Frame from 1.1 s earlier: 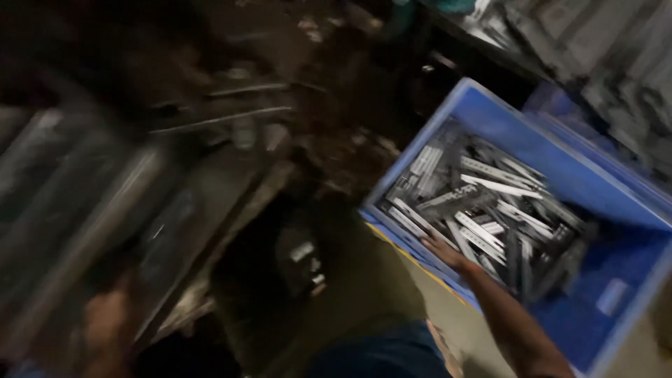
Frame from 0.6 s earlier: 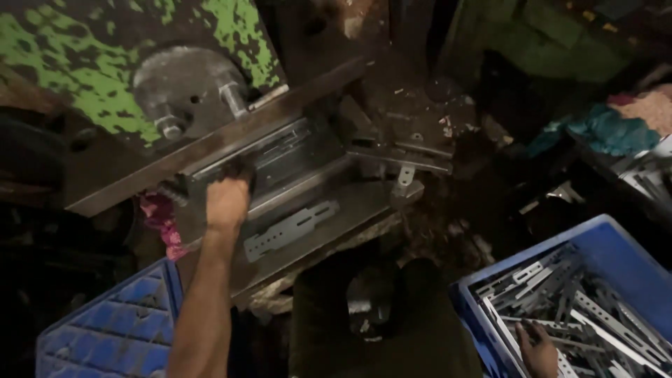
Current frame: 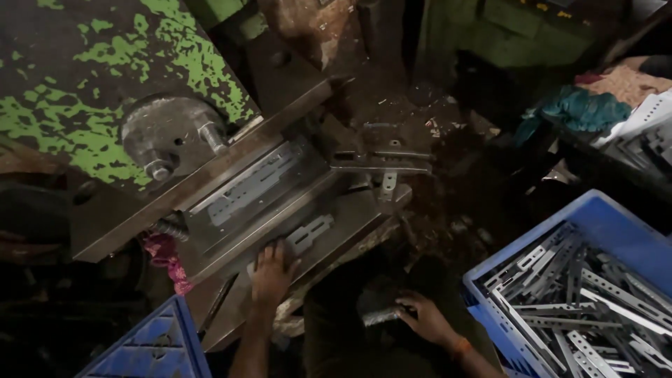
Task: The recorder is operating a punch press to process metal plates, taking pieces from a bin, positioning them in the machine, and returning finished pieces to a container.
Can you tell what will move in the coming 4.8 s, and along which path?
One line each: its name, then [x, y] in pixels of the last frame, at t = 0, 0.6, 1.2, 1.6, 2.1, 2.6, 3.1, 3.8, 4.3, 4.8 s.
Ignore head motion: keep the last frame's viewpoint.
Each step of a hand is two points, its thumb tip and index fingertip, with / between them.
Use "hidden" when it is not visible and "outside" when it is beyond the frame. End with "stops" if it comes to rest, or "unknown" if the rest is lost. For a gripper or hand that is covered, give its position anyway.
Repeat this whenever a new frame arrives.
slotted metal plate: [252, 187] [251, 192] [251, 196] [422, 250] [428, 288] [437, 300] [302, 247] [416, 245] [426, 284] [418, 280]
slotted metal plate: [298, 240] [298, 240] [278, 260] [252, 190] [247, 194] [247, 194] [247, 194] [431, 245] [438, 286] [429, 274]
slotted metal plate: hidden hidden hidden [293, 248] [293, 248] [293, 248] [273, 222] [246, 185] stops
left hand: [297, 257]/[282, 237] [278, 266]/[280, 250] [296, 281]/[297, 274] [249, 224]/[248, 203] [276, 267]/[271, 256] [244, 279]/[248, 259] [287, 271]/[287, 276] [243, 216]/[242, 195] [291, 251]/[278, 231] [266, 256]/[265, 258]
right hand: [398, 313]/[396, 299] [398, 295]/[394, 283] [255, 226]/[250, 195] [424, 252]/[412, 250] [421, 286]/[420, 290] [426, 287]/[425, 295] [312, 240]/[302, 225] [419, 246]/[411, 245] [432, 274]/[419, 276] [411, 279]/[413, 279]

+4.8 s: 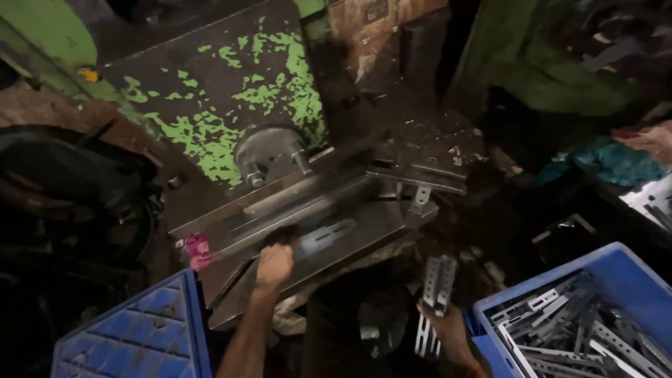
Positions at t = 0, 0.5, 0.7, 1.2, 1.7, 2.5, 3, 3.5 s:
slotted metal plate: [428, 302] [294, 226] [288, 218] [458, 297] [438, 311] [320, 238] [324, 253] [473, 326]
slotted metal plate: [289, 186] [289, 186] [282, 200] hidden hidden hidden hidden hidden
slotted metal plate: [317, 240] [305, 249] [313, 246] [282, 189] [290, 183] [290, 183] [318, 238] hidden
slotted metal plate: hidden hidden hidden [320, 245] [320, 245] hidden hidden [296, 182]
left hand: [290, 254]/[288, 256] [309, 268]/[311, 261] [308, 273]/[310, 270] [285, 202]/[286, 193] [313, 259]/[302, 242] [297, 259]/[297, 263] [288, 266]/[288, 252] [306, 213]/[301, 195]
right hand: [424, 301]/[425, 301] [317, 223]/[317, 216] [310, 217]/[304, 208] [457, 293]/[448, 284] [438, 307]/[425, 306] [343, 241]/[340, 220] [351, 254]/[345, 233] [471, 348]/[478, 325]

